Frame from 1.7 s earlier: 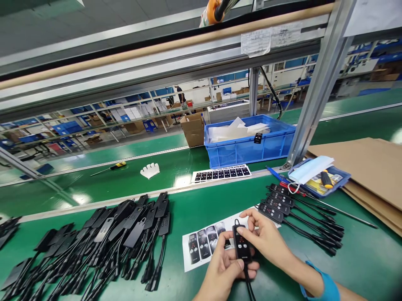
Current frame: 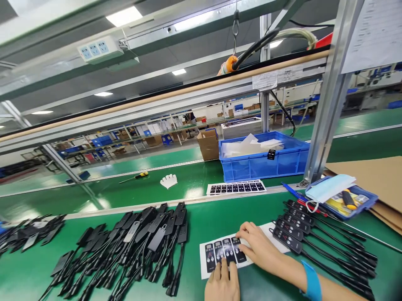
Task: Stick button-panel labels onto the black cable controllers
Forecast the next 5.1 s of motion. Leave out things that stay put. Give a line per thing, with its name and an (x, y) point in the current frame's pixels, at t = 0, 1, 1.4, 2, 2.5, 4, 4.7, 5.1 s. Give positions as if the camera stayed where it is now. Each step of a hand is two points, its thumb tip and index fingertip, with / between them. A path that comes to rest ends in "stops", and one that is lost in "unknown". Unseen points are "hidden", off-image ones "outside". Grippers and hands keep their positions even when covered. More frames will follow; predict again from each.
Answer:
black cable controller: (180, 217) (180, 216) (220, 233) (251, 254) (255, 259) (250, 258) (246, 250) (262, 250)
black button-panel label: (239, 249) (248, 235) (255, 236) (254, 250) (255, 257) (250, 255) (246, 249) (262, 250)
left hand: (222, 275)/(231, 264) (183, 216)/(180, 205) (219, 221)/(223, 225) (256, 265)/(259, 260) (265, 284)/(253, 252) (245, 253)/(254, 252) (239, 249)/(240, 238) (216, 285)/(227, 272)
right hand: (243, 245)/(237, 242) (258, 228)/(257, 232) (265, 227)/(262, 231) (253, 238)/(256, 243) (252, 245)/(253, 248) (249, 266)/(242, 239) (248, 264)/(241, 232) (276, 245)/(257, 227)

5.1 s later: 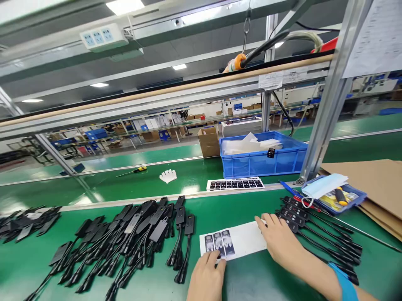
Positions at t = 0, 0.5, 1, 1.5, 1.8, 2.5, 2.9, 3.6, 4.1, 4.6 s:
black cable controller: (261, 239) (280, 240) stops
black cable controller: (189, 225) (189, 225) (195, 218) (233, 237) (244, 246) (246, 247) (247, 247) (239, 245) (237, 242) (287, 203)
black button-panel label: (261, 237) (279, 238) stops
black button-panel label: (228, 242) (227, 241) (244, 222) (249, 238) (245, 248) (247, 248) (248, 248) (239, 246) (237, 242) hidden
left hand: (216, 272)/(226, 261) (203, 260)/(214, 254) (194, 225)/(194, 211) (241, 245)/(236, 236) (252, 265)/(245, 242) (252, 260)/(246, 242) (252, 260)/(247, 243) (235, 239)/(240, 239) (236, 239)/(233, 233) (260, 280)/(258, 258)
right hand: (272, 236)/(255, 220) (231, 228)/(233, 236) (253, 216)/(251, 220) (247, 221)/(249, 227) (243, 231)/(243, 235) (243, 233)/(243, 233) (244, 234)/(245, 235) (236, 267)/(233, 223) (239, 245)/(233, 225) (296, 208)/(289, 202)

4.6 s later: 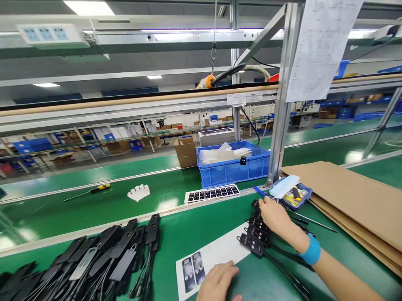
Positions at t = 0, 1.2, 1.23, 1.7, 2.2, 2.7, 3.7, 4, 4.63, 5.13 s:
black cable controller: (151, 233) (152, 234) (153, 233) (210, 254) (222, 259) (223, 259) (220, 260) (214, 256) (230, 221) hidden
black button-panel label: (199, 268) (218, 246) (219, 246) (222, 250) (222, 260) (223, 260) (220, 260) (214, 256) (230, 221) hidden
left hand: (241, 293)/(238, 269) (156, 238)/(154, 235) (157, 238)/(155, 235) (221, 265)/(214, 252) (230, 281)/(223, 254) (227, 274)/(223, 252) (212, 253)/(223, 251) (209, 250)/(215, 243) (224, 268)/(223, 245) (237, 276)/(240, 263)
right hand: (267, 210)/(260, 205) (224, 236)/(225, 240) (224, 236)/(225, 240) (223, 237)/(226, 241) (219, 244)/(222, 247) (220, 247)/(223, 248) (219, 253)/(217, 243) (214, 270)/(209, 238) (238, 231)/(229, 216) (215, 237)/(207, 237)

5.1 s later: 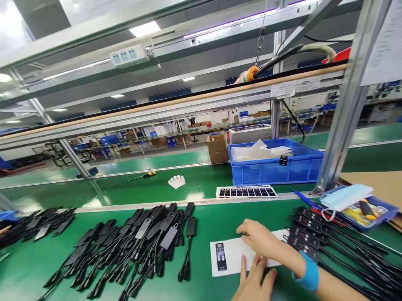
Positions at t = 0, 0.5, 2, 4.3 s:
black cable controller: (191, 227) (191, 227) (257, 258) hidden
black button-panel label: (221, 257) (229, 243) (258, 257) hidden
right hand: (249, 235)/(240, 233) (236, 233)/(235, 240) (256, 243)/(254, 244) unknown

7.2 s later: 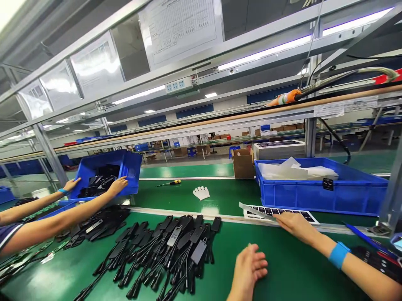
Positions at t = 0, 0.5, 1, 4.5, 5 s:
full white sheet of black labels: hidden (285, 278) outside hidden outside
left hand: (249, 245)/(258, 249) (238, 279)/(240, 277) outside unknown

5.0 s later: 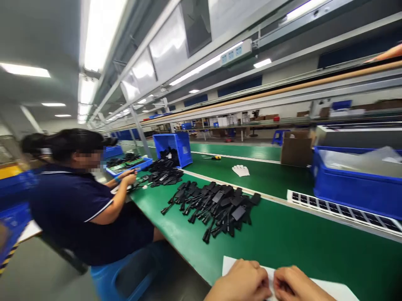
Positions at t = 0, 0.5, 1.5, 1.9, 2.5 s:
full white sheet of black labels: (276, 281) (278, 280) (274, 268) (274, 267) (271, 266)
left hand: (269, 298)/(267, 290) (277, 292)/(272, 286) (314, 297)/(298, 287) (314, 299)/(304, 292) (312, 296)/(302, 292)
right hand: (281, 288)/(279, 297) (306, 300)/outside (315, 295)/outside outside outside

